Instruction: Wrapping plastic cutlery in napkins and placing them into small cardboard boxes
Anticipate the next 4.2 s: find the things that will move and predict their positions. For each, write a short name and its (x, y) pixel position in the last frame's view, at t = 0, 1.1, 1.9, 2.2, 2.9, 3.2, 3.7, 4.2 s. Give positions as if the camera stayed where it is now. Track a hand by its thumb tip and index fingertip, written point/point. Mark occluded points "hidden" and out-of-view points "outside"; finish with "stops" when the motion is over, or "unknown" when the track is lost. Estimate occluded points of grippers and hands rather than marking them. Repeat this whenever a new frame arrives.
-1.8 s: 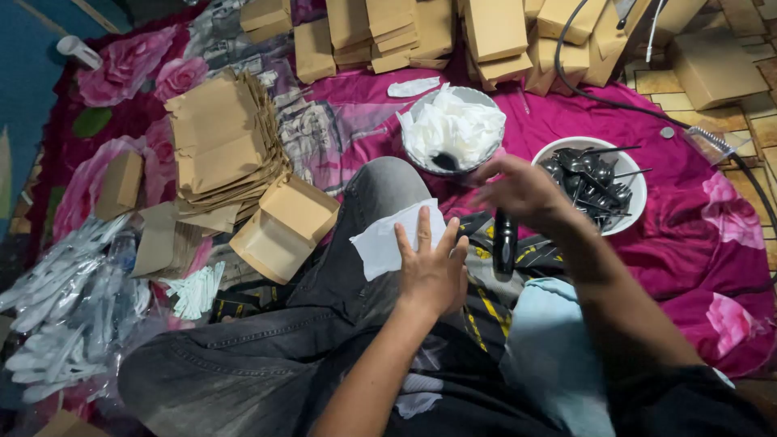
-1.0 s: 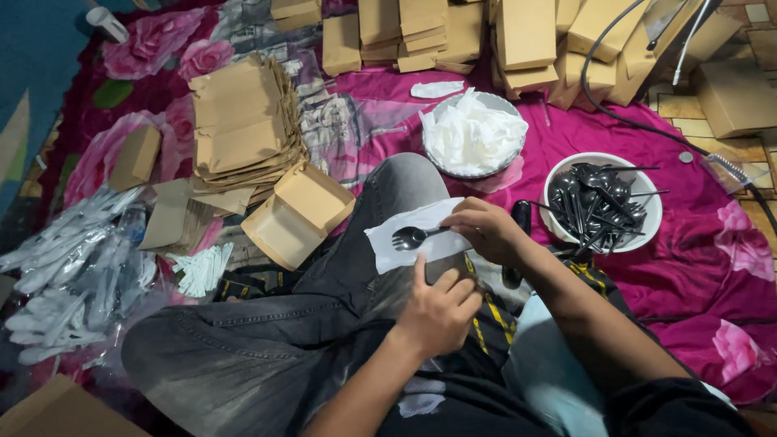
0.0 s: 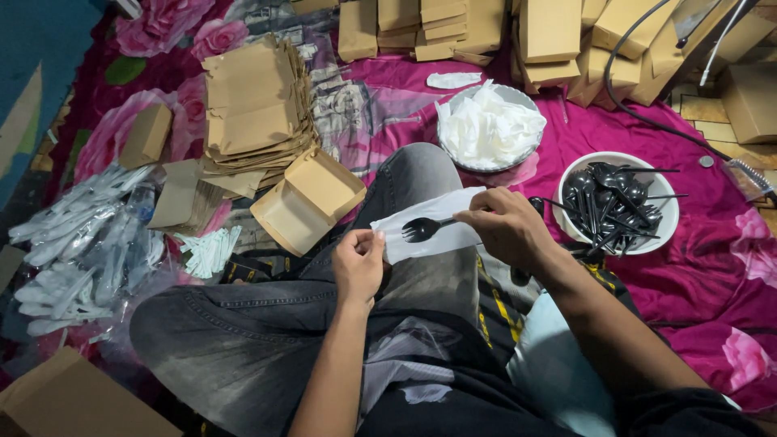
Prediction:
white paper napkin: (426, 225) (436, 224) (444, 227) (445, 226) (442, 229) (445, 226) (443, 222) (448, 215)
left hand: (383, 234)/(378, 236) (413, 227)/(403, 221) (416, 229)/(401, 230) (416, 229)/(402, 228) (394, 260)/(416, 231) (393, 252)/(419, 235) (410, 243)/(422, 235) (424, 249)/(421, 240)
right hand: (471, 214)/(463, 219) (467, 223)/(459, 225) (480, 249)/(473, 236) (468, 271)/(465, 237) (485, 244)/(468, 238) (490, 231)/(475, 232) (486, 236)/(473, 225) (483, 240)/(471, 219)

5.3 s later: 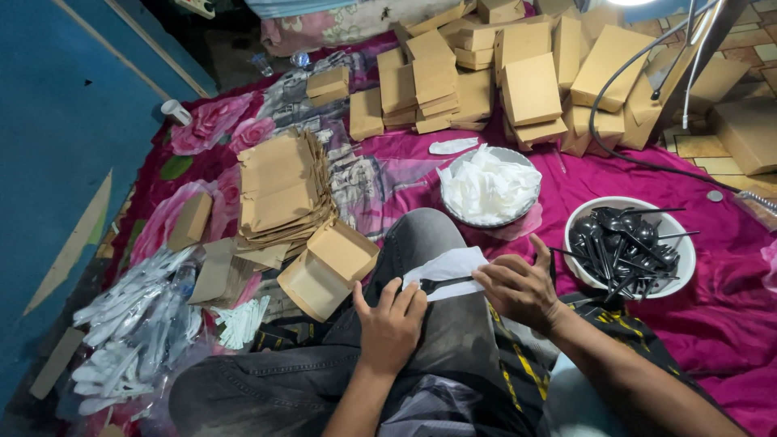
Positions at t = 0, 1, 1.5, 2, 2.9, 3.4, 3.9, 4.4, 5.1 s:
white paper napkin: (447, 272) (445, 278) (445, 282) (445, 294) (439, 293) (440, 291) (428, 292) (427, 296) (283, 292)
left hand: (422, 301)/(422, 295) (411, 289)/(396, 279) (414, 298)/(410, 285) (406, 307)/(409, 297) (415, 313)/(412, 297) (411, 302)/(406, 299) (412, 304)/(401, 293) (399, 303)/(401, 310) (263, 300)/(269, 313)
right hand: (478, 275)/(473, 277) (473, 279)/(483, 267) (474, 288)/(475, 280) (483, 290)/(473, 288) (479, 298)/(479, 291) (475, 288)/(471, 276) (468, 286)/(461, 289) (470, 286)/(459, 284) (309, 288)/(304, 279)

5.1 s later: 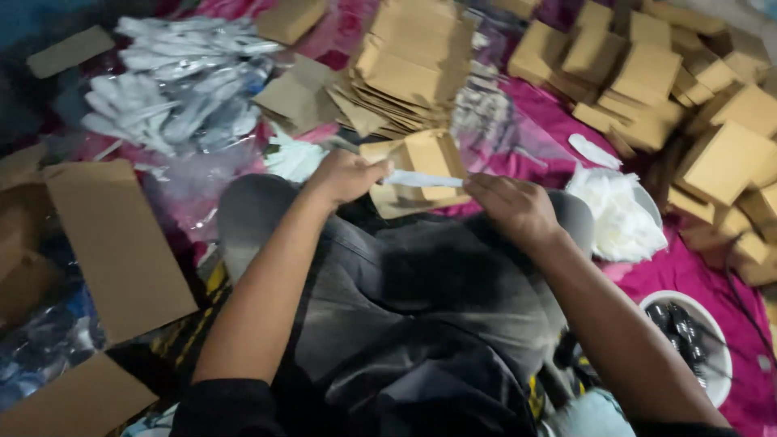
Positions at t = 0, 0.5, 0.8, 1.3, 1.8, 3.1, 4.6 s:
white paper napkin: (425, 180) (457, 146) (462, 146) (457, 143) (464, 176) (487, 299) (486, 310)
clear plastic sleeve: hidden hidden hidden (182, 158) (198, 164) (398, 285) (411, 325)
left hand: (390, 170)/(376, 184) (191, 180)/(173, 171) (197, 181)/(168, 173) (174, 151)/(170, 150) (175, 153)/(171, 152) (387, 295)/(388, 299) (396, 327)/(400, 334)
right hand: (479, 202)/(467, 187) (504, 172)/(490, 157) (505, 170)/(496, 155) (495, 165)/(490, 153) (504, 203)/(501, 197) (575, 330)/(559, 325) (558, 334)/(551, 327)

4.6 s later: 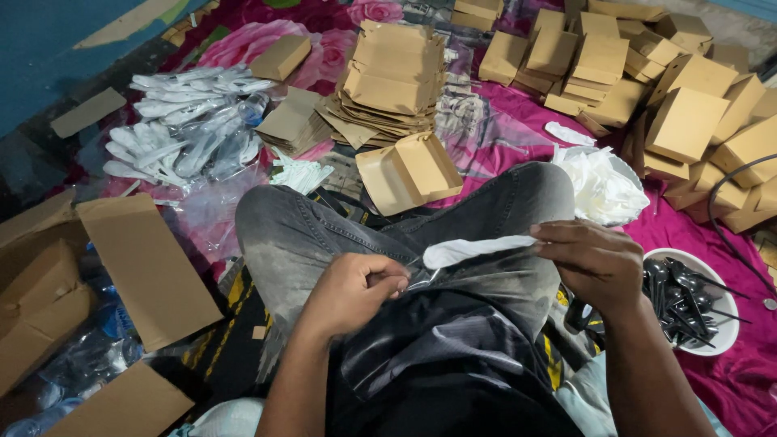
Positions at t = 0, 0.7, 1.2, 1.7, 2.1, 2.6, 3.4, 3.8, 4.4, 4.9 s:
white paper napkin: (478, 249) (473, 256) (473, 255) (471, 256) (476, 250) (472, 258) (466, 266) (465, 268) (461, 271) (456, 285)
left hand: (402, 280)/(408, 287) (404, 280)/(412, 282) (404, 281)/(408, 285) (412, 286)/(418, 276) (414, 279)/(409, 290) (413, 279)/(414, 281) (415, 282)/(417, 278) (420, 291)/(429, 287) (419, 294)/(433, 278) (429, 303)/(441, 278)
right hand: (542, 255)/(536, 252) (538, 254)/(529, 258) (539, 259)/(530, 259) (538, 255)/(527, 259) (542, 256)/(532, 256) (539, 260)/(529, 262) (533, 267)/(522, 267) (532, 270)/(520, 269) (529, 265)/(515, 272) (517, 275)/(507, 282)

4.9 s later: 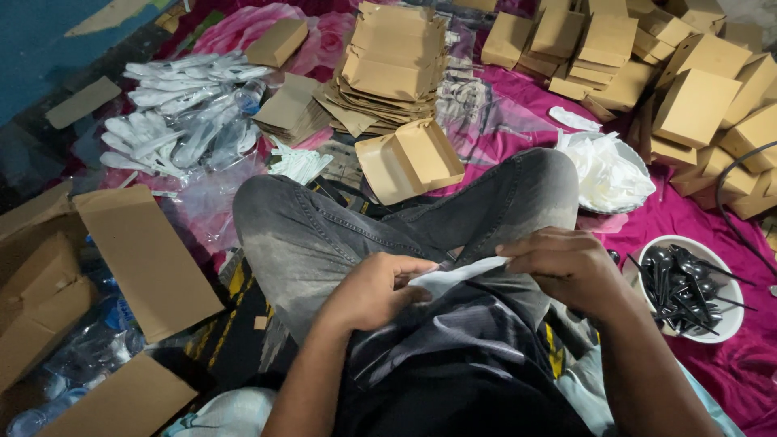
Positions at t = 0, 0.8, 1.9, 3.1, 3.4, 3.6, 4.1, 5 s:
white paper napkin: (456, 276) (453, 266) (437, 268) (426, 266) (427, 223) (398, 131) (201, 97) (248, 118)
clear plastic sleeve: (425, 279) (424, 279) (433, 272) (431, 260) (433, 220) (403, 130) (205, 95) (248, 116)
left hand: (429, 294)/(442, 269) (433, 290)/(441, 268) (443, 277)/(446, 255) (408, 292)/(415, 259) (365, 234)/(367, 227) (340, 136)/(335, 123) (141, 118)/(144, 117) (212, 130)/(209, 137)
right hand: (519, 265)/(509, 272) (496, 252)/(493, 241) (459, 275)/(449, 259) (474, 254)/(477, 247) (492, 222)/(494, 213) (470, 148)/(474, 140) (366, 124)/(367, 120) (303, 173)/(315, 170)

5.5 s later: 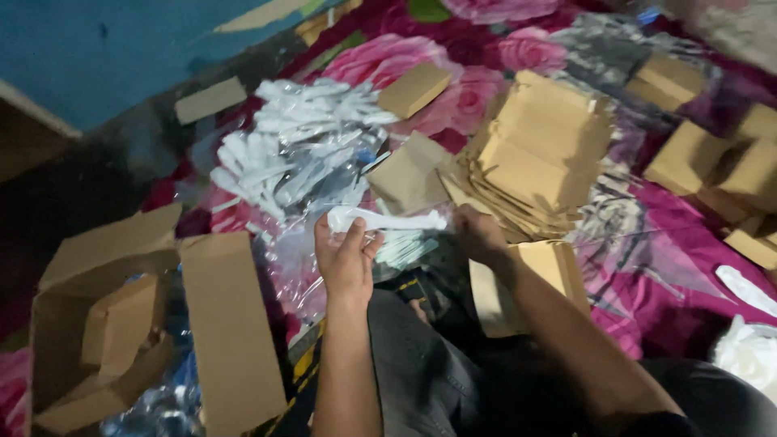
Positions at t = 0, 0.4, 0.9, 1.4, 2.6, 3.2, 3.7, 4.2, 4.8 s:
white paper napkin: (386, 221) (442, 181) (447, 205) (486, 207) (493, 223) (505, 225) (514, 225) stops
clear plastic sleeve: (391, 220) (447, 183) (451, 206) (493, 209) (496, 222) (508, 224) (517, 224) stops
paper-wrapped toothpick: hidden (577, 231) (522, 249) (522, 239) (511, 230) (521, 226) (528, 231) stops
left hand: (358, 221)/(334, 216) (417, 165)/(408, 157) (430, 188)/(421, 182) (488, 202)/(473, 188) (523, 243)/(513, 225) (533, 240)/(511, 245) (533, 245)/(504, 246) (540, 241)/(517, 245) (537, 240)/(520, 241)
right hand: (456, 221)/(458, 223) (591, 239)/(592, 225) (546, 265)/(542, 255) (538, 262)/(542, 246) (537, 252)/(561, 237) (535, 252)/(540, 252) (527, 259)/(541, 268) (518, 268)/(536, 277) (514, 264)/(529, 275)

